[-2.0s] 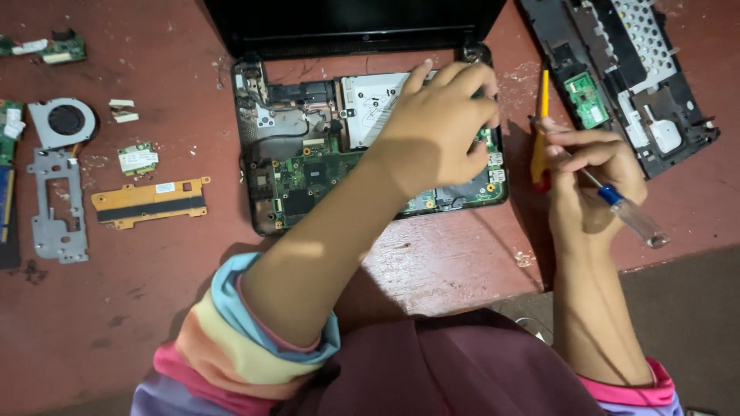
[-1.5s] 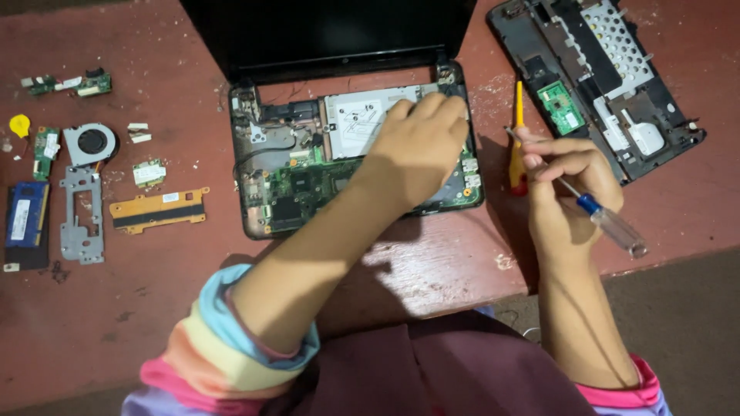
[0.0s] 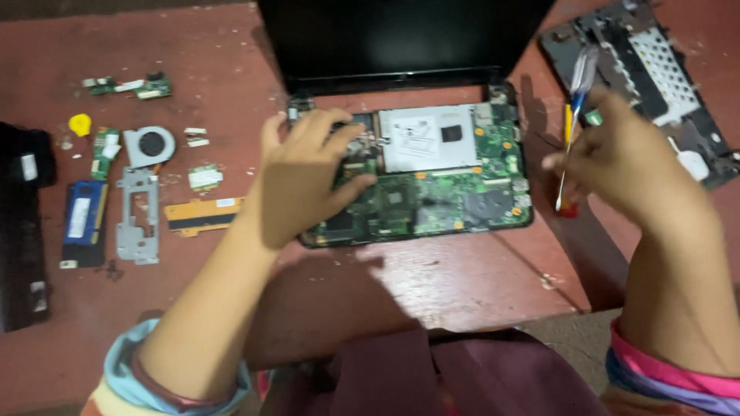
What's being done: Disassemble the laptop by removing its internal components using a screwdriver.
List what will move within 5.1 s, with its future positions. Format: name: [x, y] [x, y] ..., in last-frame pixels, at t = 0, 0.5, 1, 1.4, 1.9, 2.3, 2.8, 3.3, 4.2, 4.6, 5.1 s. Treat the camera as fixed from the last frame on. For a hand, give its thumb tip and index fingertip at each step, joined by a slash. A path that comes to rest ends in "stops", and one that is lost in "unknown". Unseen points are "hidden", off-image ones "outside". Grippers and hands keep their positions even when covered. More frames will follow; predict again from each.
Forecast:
clear and blue handled screwdriver: [575, 116] [543, 134] stops
yellow screwdriver with red cap: [567, 156] [567, 156] [665, 92] [591, 43] [573, 39] [567, 43] [556, 40] [548, 31] [547, 32] [584, 48] [540, 42]
left hand: [372, 180]/[359, 128] [385, 198]/[363, 127] [393, 204]/[363, 133] [394, 211]/[373, 137] [398, 205]/[373, 130] stops
right hand: [542, 164]/[582, 95] [604, 205]/[558, 200] [722, 90]/[661, 72] [582, 41]/outside [561, 39]/[570, 40] [559, 39]/[556, 55] [515, 45]/[529, 54] [524, 30]/outside [532, 32]/outside [562, 23]/[575, 46] [556, 27]/[571, 17]

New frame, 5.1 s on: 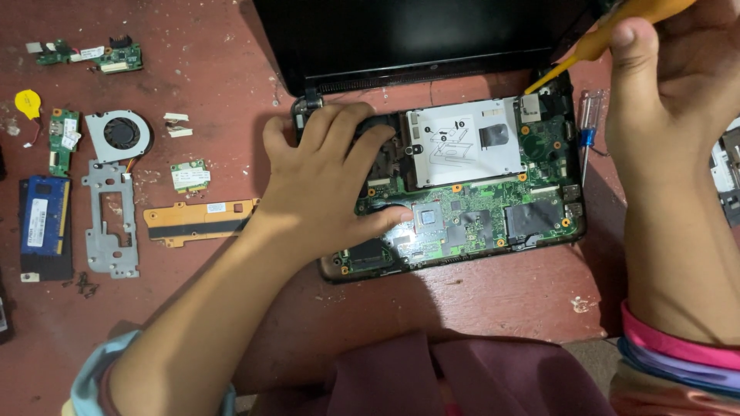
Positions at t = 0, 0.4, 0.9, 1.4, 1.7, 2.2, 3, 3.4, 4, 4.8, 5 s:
yellow screwdriver with red cap: [601, 37] [628, 55] [602, 45] [625, 44] [651, 52] [606, 43] [605, 50] [629, 39] [610, 51] [605, 61] [607, 50]
right hand: [626, 19]/[643, 4] [611, 47]/[658, 18] [619, 19]/outside [642, 37]/[624, 40] [623, 32]/[660, 19] [619, 24]/[610, 32] [617, 30]/[616, 35] [623, 48]/[617, 39] [622, 33]/[621, 49] [626, 41]/[622, 32] [605, 32]/[614, 62]

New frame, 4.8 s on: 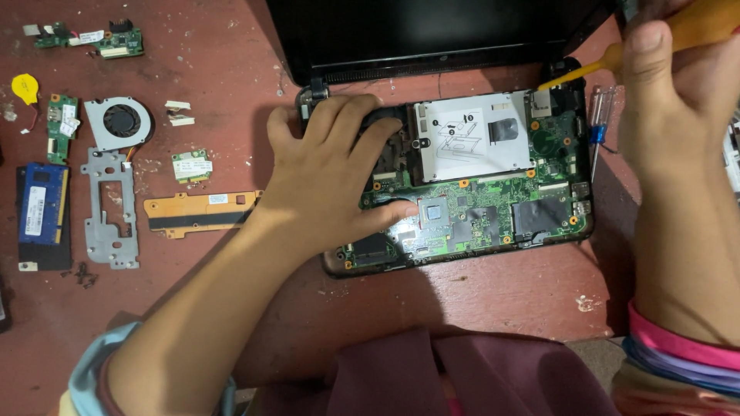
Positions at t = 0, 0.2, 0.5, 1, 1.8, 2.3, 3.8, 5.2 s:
yellow screwdriver with red cap: [622, 54] [625, 43] [628, 40] [640, 48] [655, 50] [621, 35] [622, 55] [567, 78]
left hand: [414, 211]/[388, 122] [413, 211]/[389, 121] [414, 210]/[388, 123] [415, 210]/[388, 123] [414, 212]/[387, 124] [415, 210]/[389, 124] [415, 211]/[388, 123] [423, 181]/[420, 172]
right hand: [647, 33]/[641, 25] [625, 24]/[631, 56] [655, 14]/[625, 38] [613, 45]/[646, 23] [635, 33]/[654, 25] [632, 22]/[625, 19] [644, 31]/[639, 25] [570, 87]/[592, 14]

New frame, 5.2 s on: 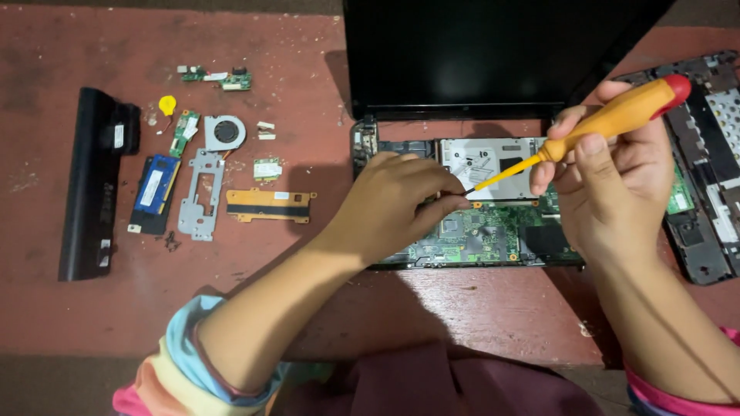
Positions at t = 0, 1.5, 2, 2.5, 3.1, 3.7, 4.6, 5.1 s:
yellow screwdriver with red cap: [584, 134] [672, 144] [664, 177] [654, 174] [640, 168] [633, 177] [652, 181] [645, 159]
left hand: [466, 205]/[463, 200] [302, 91]/[312, 76] [424, 246]/[426, 155] [424, 243]/[427, 154] [421, 243]/[424, 153] stops
right hand: [586, 139]/[602, 92] [701, 140]/[679, 128] [643, 177]/[694, 151] [631, 180]/[687, 146] [621, 180]/[636, 154] [590, 189]/[635, 160] [613, 168]/[640, 159] [619, 164]/[636, 138]

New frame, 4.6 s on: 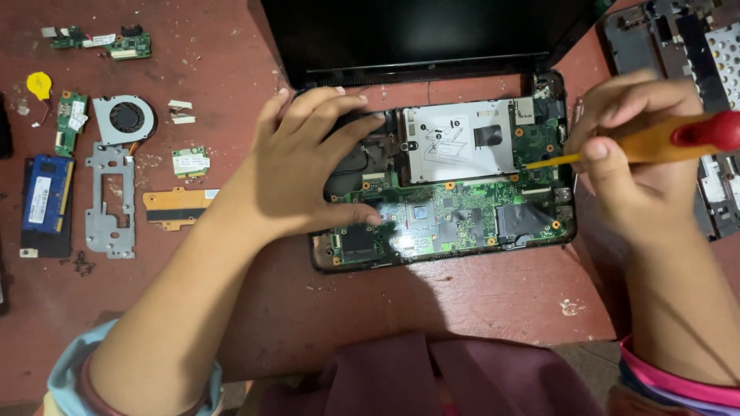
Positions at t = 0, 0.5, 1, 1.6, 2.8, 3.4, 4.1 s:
yellow screwdriver with red cap: [634, 147] [627, 119] [613, 116] [622, 126] [612, 114] [628, 120] [621, 131]
right hand: [591, 132]/[622, 120] [597, 126]/[618, 93] [565, 135]/[599, 84] [588, 134]/[597, 112] [580, 132]/[589, 84] [581, 145]/[635, 91] [574, 145]/[594, 105]

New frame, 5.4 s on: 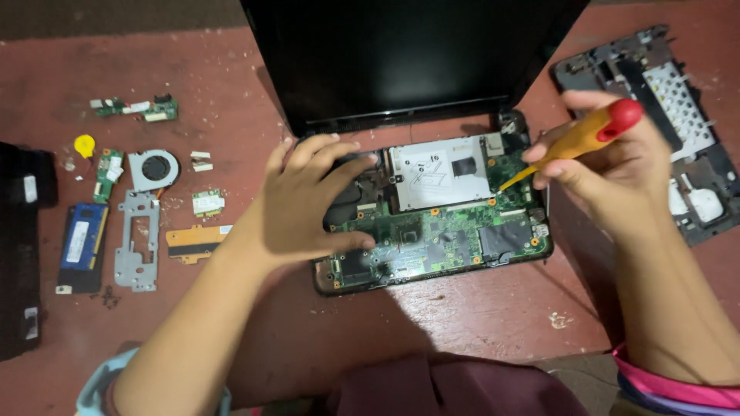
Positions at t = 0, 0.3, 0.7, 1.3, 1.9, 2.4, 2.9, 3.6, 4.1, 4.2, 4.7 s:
yellow screwdriver with red cap: [567, 146] [570, 154] [559, 159] [569, 153] [608, 103] [596, 87] [597, 83] [599, 85] [598, 83] stops
left hand: [374, 246]/[369, 162] [370, 249]/[366, 165] [366, 245]/[363, 164] [370, 246]/[365, 160] [442, 197]/[443, 137] [436, 147]/[434, 157] [176, 98]/[193, 91] [180, 95]/[192, 77] [170, 118]/[200, 97] [161, 111]/[203, 96] [128, 123]/[167, 92]
right hand: [545, 170]/[566, 101] [544, 159]/[554, 133] [527, 169]/[542, 146] [549, 154]/[562, 145] [602, 93]/[617, 69] [599, 75]/[612, 56] [614, 61]/[623, 50] [615, 63]/[621, 54] [611, 66]/[619, 52] [610, 64]/[616, 55] [593, 71]/[611, 54]

